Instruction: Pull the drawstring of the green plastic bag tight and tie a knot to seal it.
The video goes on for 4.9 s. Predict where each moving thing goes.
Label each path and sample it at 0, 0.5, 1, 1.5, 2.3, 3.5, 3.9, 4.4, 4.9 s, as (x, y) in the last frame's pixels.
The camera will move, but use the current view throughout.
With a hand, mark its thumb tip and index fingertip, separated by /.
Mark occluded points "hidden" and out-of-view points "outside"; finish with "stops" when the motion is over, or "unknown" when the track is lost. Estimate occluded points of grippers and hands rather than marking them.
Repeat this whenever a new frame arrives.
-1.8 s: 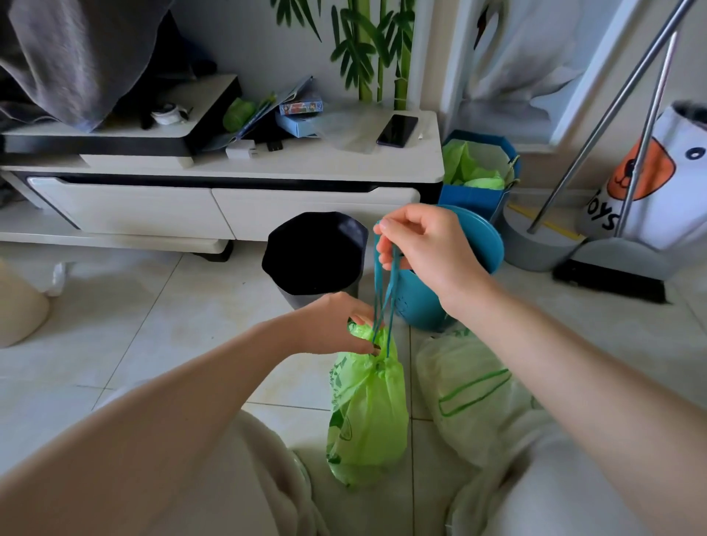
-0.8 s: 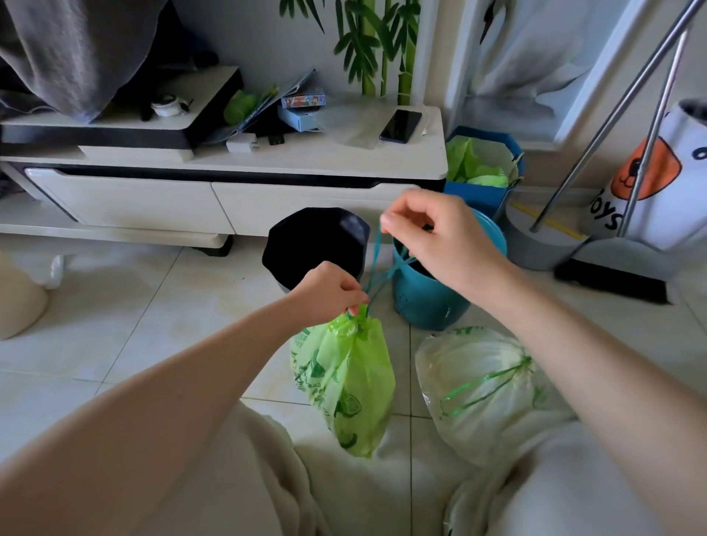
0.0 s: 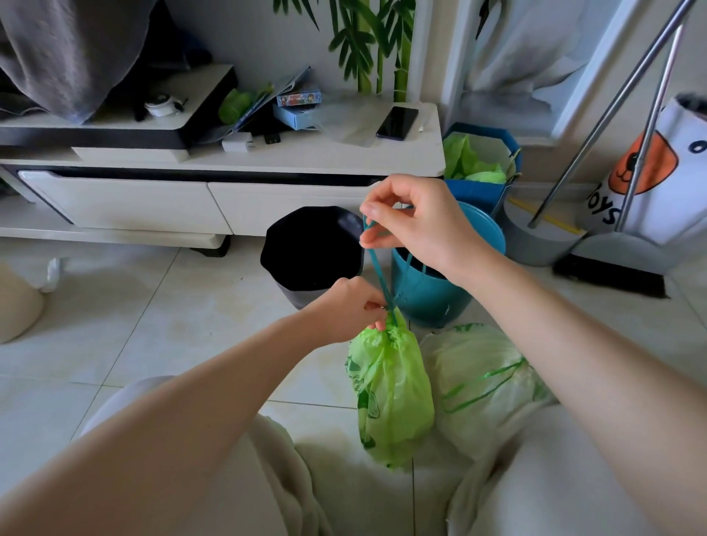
green plastic drawstring trash bag: (391, 389) (381, 400) (368, 370) (387, 375) (351, 364) (381, 390) (358, 368) (364, 375) (368, 378)
left hand: (379, 310)/(382, 328) (394, 286)/(388, 307) (387, 287)/(387, 288) (364, 283)/(363, 273) (365, 273)/(353, 289) (376, 283)/(370, 315) (360, 274)/(369, 304) (370, 315)/(370, 313) (342, 284)/(347, 287)
right hand: (368, 207)/(366, 214) (381, 252)/(388, 275) (397, 289)/(395, 293) (370, 283)/(376, 286) (376, 254)/(372, 285) (378, 276)/(404, 298) (389, 288)/(408, 326) (372, 309)/(367, 313) (356, 288)/(355, 313)

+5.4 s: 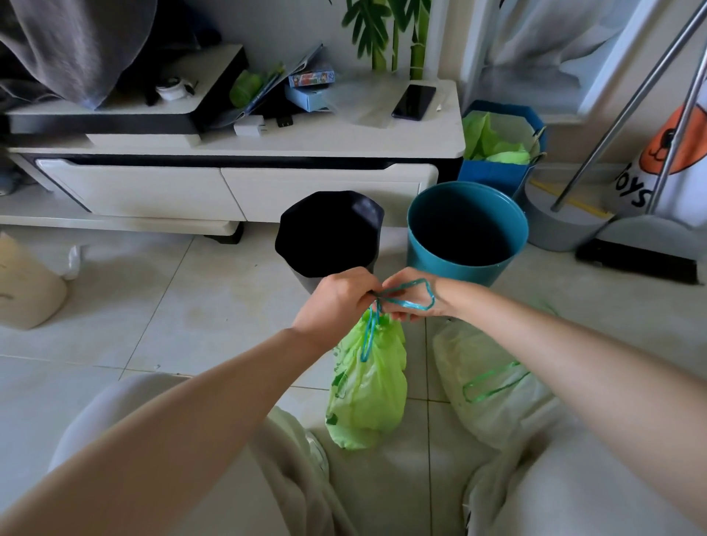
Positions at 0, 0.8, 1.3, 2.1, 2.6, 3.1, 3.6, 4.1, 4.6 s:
green plastic drawstring trash bag: (368, 381) (365, 368) (365, 374) (373, 379) (379, 372) (401, 374) stops
white plastic trash bag with green drawstring: (490, 381) (490, 381) (490, 381) (490, 381) (490, 381) (490, 381) (525, 380) (539, 383) (515, 386)
left hand: (368, 296)/(377, 295) (330, 275)/(338, 297) (271, 335)/(271, 352) (411, 238)/(416, 262) (392, 210)/(400, 217) (441, 233)/(453, 242) (450, 247)/(463, 257) (445, 244)/(459, 255) (439, 246)/(450, 257)
right hand: (376, 311)/(385, 319) (422, 231)/(433, 244) (473, 281)/(476, 284) (406, 231)/(413, 246) (447, 266)/(435, 265) (562, 318)/(588, 337) (574, 313)/(570, 328) (553, 270)/(545, 280) (524, 368)/(527, 366)

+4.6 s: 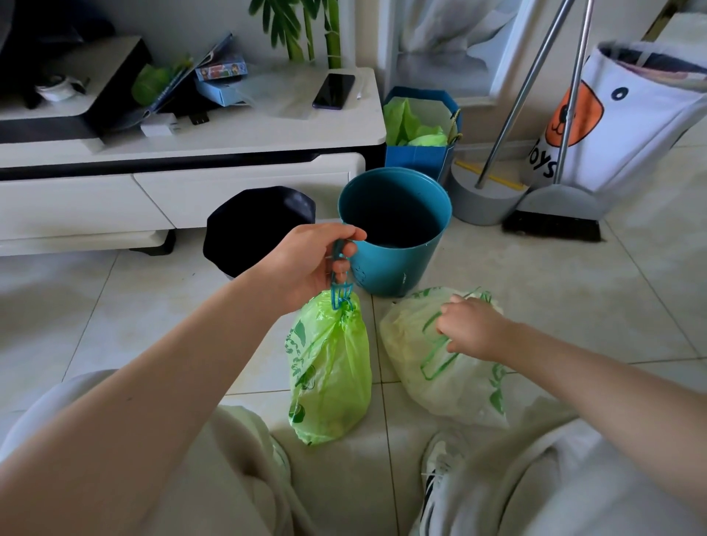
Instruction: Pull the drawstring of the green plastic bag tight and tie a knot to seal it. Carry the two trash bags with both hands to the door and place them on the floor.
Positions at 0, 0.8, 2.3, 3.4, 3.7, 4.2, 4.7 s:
green plastic drawstring trash bag: (329, 367) (387, 377) outside hidden hidden hidden hidden
white plastic trash bag with green drawstring: (442, 356) (488, 366) outside hidden hidden hidden hidden
left hand: (353, 232)/(364, 241) (449, 184)/(457, 205) outside unknown
right hand: (454, 337)/(457, 335) (533, 213)/(555, 219) outside unknown

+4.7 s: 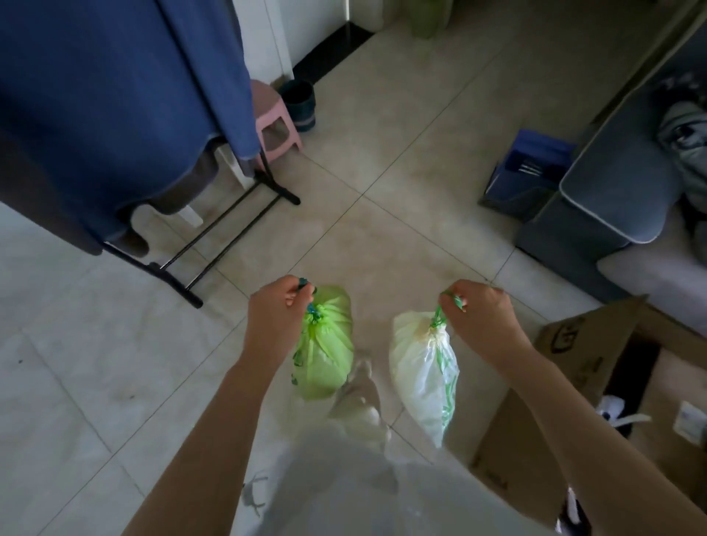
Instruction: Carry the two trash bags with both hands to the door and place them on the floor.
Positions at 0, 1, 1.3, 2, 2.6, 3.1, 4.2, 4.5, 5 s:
green plastic drawstring trash bag: (325, 343) (460, 8) outside outside outside outside outside outside outside
white plastic trash bag with green drawstring: (424, 371) outside outside outside outside outside outside outside outside
left hand: (306, 286)/(310, 296) outside outside outside outside outside outside outside outside
right hand: (448, 293)/(445, 300) outside outside outside outside outside outside outside outside

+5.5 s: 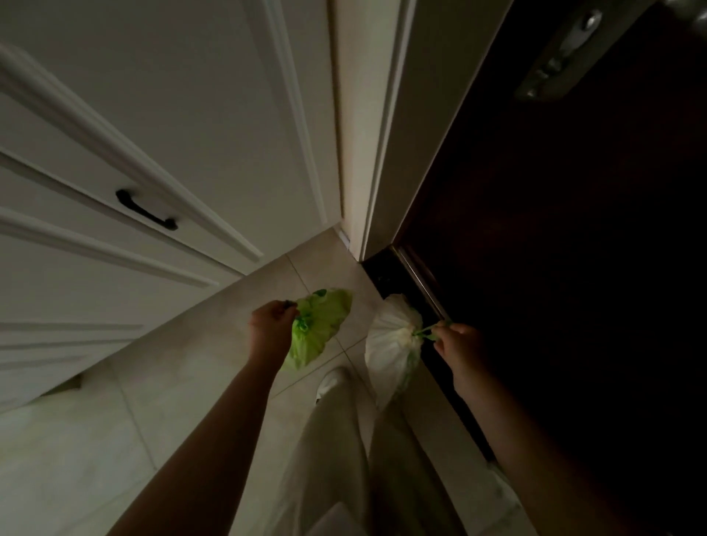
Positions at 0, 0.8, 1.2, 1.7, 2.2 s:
green plastic drawstring trash bag: (317, 324) (338, 256) (335, 239) stops
white plastic trash bag with green drawstring: (393, 347) (377, 271) (362, 253) (359, 266) (359, 272)
left hand: (294, 310)/(295, 307) (324, 233)/(324, 234) (323, 221)/(324, 225) (321, 234)/(322, 234) (327, 251)/(329, 244)
right hand: (434, 329)/(430, 336) (400, 224)/(396, 221) (397, 198)/(395, 200) (387, 231)/(387, 231) (398, 239)/(403, 241)

